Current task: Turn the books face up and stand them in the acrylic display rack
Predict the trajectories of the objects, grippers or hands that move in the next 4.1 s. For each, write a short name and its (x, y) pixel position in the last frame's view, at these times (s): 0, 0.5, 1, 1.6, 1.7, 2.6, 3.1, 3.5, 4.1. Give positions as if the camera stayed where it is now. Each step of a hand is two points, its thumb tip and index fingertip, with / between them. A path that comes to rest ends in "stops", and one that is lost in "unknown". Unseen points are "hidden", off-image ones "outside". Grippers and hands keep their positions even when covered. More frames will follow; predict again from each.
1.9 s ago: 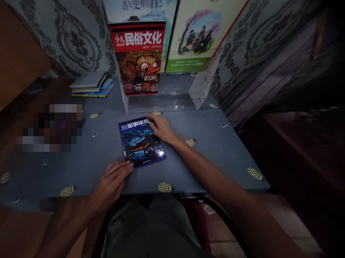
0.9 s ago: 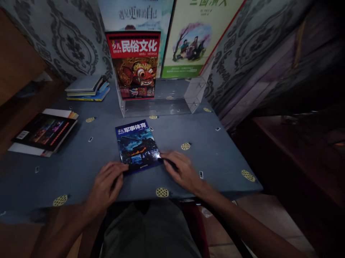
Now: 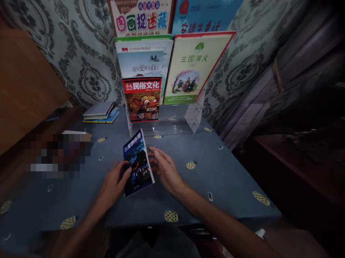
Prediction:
dark blue military and sports book (军事体育): (138, 163) (122, 163) (119, 162) (125, 164) (133, 161) (130, 153) (128, 129) (142, 93) (144, 92)
left hand: (130, 167)/(131, 164) (120, 150)/(123, 156) (120, 152)/(120, 157) (112, 156)/(110, 161) (116, 154)/(118, 161) (111, 154)/(113, 143) (112, 133)/(114, 128) (122, 97)/(123, 96) (125, 98)/(126, 98)
right hand: (153, 151)/(148, 148) (117, 159)/(121, 143) (113, 165)/(121, 140) (138, 153)/(134, 146) (137, 151)/(134, 146) (146, 154)/(138, 148) (149, 133)/(142, 132) (164, 92)/(158, 85) (164, 94)/(157, 88)

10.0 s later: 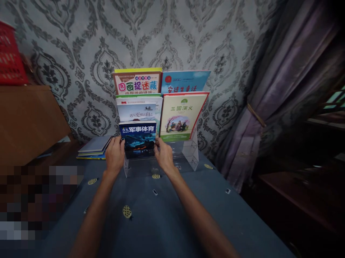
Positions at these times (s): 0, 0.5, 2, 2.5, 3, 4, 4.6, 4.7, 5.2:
red and black landmarks book (名胜典故): (42, 199) (42, 199) (42, 199) (36, 203) (61, 211) (117, 228) (113, 227) stops
left hand: (123, 140)/(124, 139) (126, 141)/(124, 141) (113, 154)/(109, 145) (63, 199)/(57, 191) unknown
right hand: (156, 146)/(152, 140) (154, 145)/(152, 142) (153, 148)/(151, 139) (155, 158)/(160, 142) (135, 195)/(130, 192) (144, 202)/(143, 191) (119, 221)/(125, 196) (127, 215)/(133, 193) (135, 213)/(137, 194)

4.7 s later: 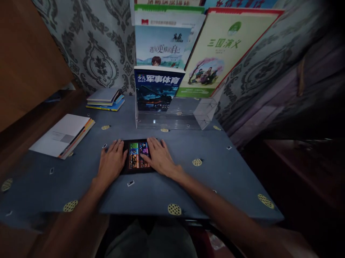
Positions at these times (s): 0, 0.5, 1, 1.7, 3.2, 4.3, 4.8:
red and black landmarks book (名胜典故): (133, 156) (133, 156) (135, 157) (135, 159) (145, 169) (150, 169) (146, 168)
left hand: (125, 150)/(124, 142) (120, 153)/(123, 144) (112, 172)/(114, 162) (129, 146)/(128, 140) (126, 157)/(128, 152) (160, 193)/(173, 192) (160, 194)/(171, 187)
right hand: (140, 153)/(145, 139) (147, 153)/(149, 141) (148, 153)/(149, 141) (150, 154)/(150, 143) (135, 158)/(142, 143) (152, 145)/(147, 138) (147, 155)/(146, 144)

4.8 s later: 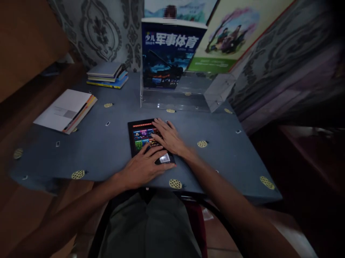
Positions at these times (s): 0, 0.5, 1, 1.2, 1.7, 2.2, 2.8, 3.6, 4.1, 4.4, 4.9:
red and black landmarks book (名胜典故): (150, 144) (151, 145) (151, 144) (151, 145) (150, 145) (150, 145) (154, 171) (147, 137) (146, 141) stops
left hand: (163, 169)/(174, 164) (159, 160)/(153, 140) (151, 139)/(143, 126) (156, 140)/(151, 127) (146, 137)/(140, 125) (144, 136)/(139, 126) (133, 159)/(131, 149) (123, 122)/(120, 114) (123, 131)/(125, 126) stops
right hand: (152, 134)/(150, 123) (154, 135)/(150, 125) (154, 135)/(149, 125) (154, 134)/(149, 126) (154, 137)/(149, 129) (138, 181)/(135, 160) (156, 197)/(142, 191) (168, 120)/(165, 122) (156, 129)/(154, 121) (123, 148)/(123, 132) (155, 131)/(153, 121)

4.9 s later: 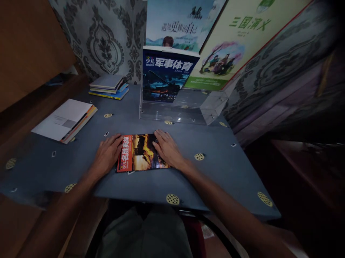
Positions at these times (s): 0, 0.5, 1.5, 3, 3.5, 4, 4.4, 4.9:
red and black landmarks book (名胜典故): (143, 152) (150, 159) (145, 168) (148, 139) (150, 105) (153, 120) (155, 115) (159, 108)
left hand: (121, 144)/(125, 138) (115, 170)/(117, 169) (129, 167)/(126, 152) (137, 112)/(137, 117) (125, 78)/(135, 89) unknown
right hand: (153, 142)/(151, 132) (159, 154)/(165, 143) (146, 150)/(146, 138) (165, 129)/(156, 135) (172, 101)/(156, 102) (171, 120)/(174, 129) (172, 116)/(165, 118) (177, 109)/(166, 108)

